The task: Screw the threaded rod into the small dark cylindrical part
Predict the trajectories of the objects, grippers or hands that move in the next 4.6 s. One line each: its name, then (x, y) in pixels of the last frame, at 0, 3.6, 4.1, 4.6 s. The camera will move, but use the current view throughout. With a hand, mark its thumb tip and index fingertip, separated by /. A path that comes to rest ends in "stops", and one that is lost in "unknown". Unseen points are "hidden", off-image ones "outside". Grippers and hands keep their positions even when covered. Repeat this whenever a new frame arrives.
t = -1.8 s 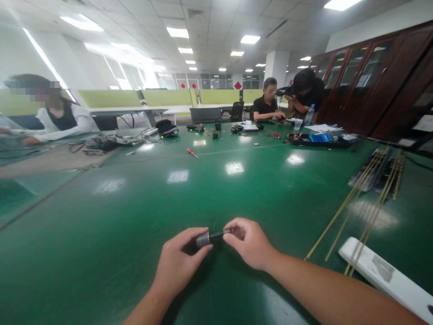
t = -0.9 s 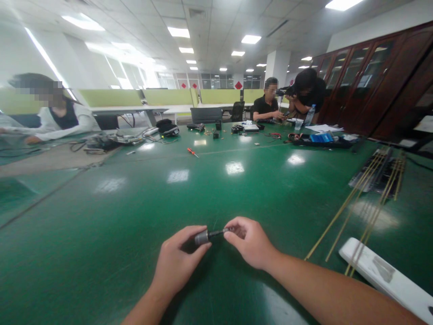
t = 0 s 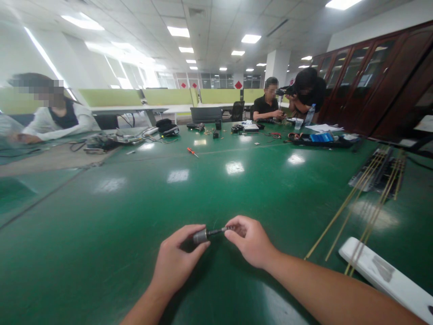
right hand: (227, 233)/(225, 231) (218, 254)/(215, 261) (217, 255)/(215, 263) (219, 251)/(219, 252)

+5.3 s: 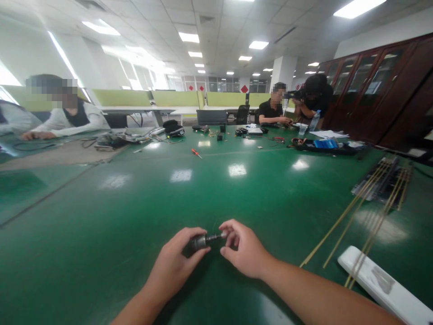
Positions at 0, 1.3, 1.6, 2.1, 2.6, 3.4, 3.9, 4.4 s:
dark cylindrical part with threaded rod: (202, 242) (207, 249) stops
left hand: (205, 247)/(205, 235) (210, 254)/(212, 243) stops
right hand: (223, 253)/(220, 232) (218, 254)/(217, 249) stops

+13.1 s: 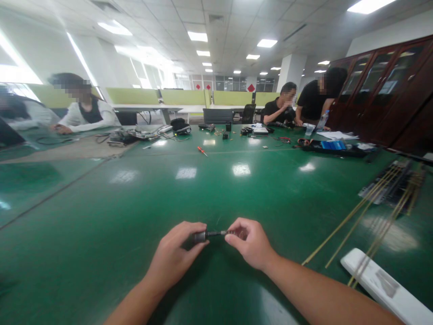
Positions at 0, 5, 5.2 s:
dark cylindrical part with threaded rod: hidden (137, 238) (199, 226)
left hand: (204, 241)/(206, 231) (163, 240)/(155, 227) (202, 236)/(202, 222)
right hand: (226, 238)/(229, 238) (225, 251)/(227, 214) (228, 241)/(229, 214)

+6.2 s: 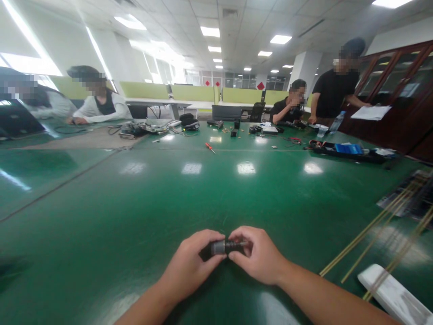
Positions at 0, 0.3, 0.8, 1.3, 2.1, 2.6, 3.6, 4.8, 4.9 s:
right hand: (234, 257)/(230, 246) (233, 256)/(229, 250) (230, 253)/(229, 254) (230, 253)/(230, 256) (229, 253)/(230, 255) (228, 253)/(231, 257) (229, 252)/(231, 256) stops

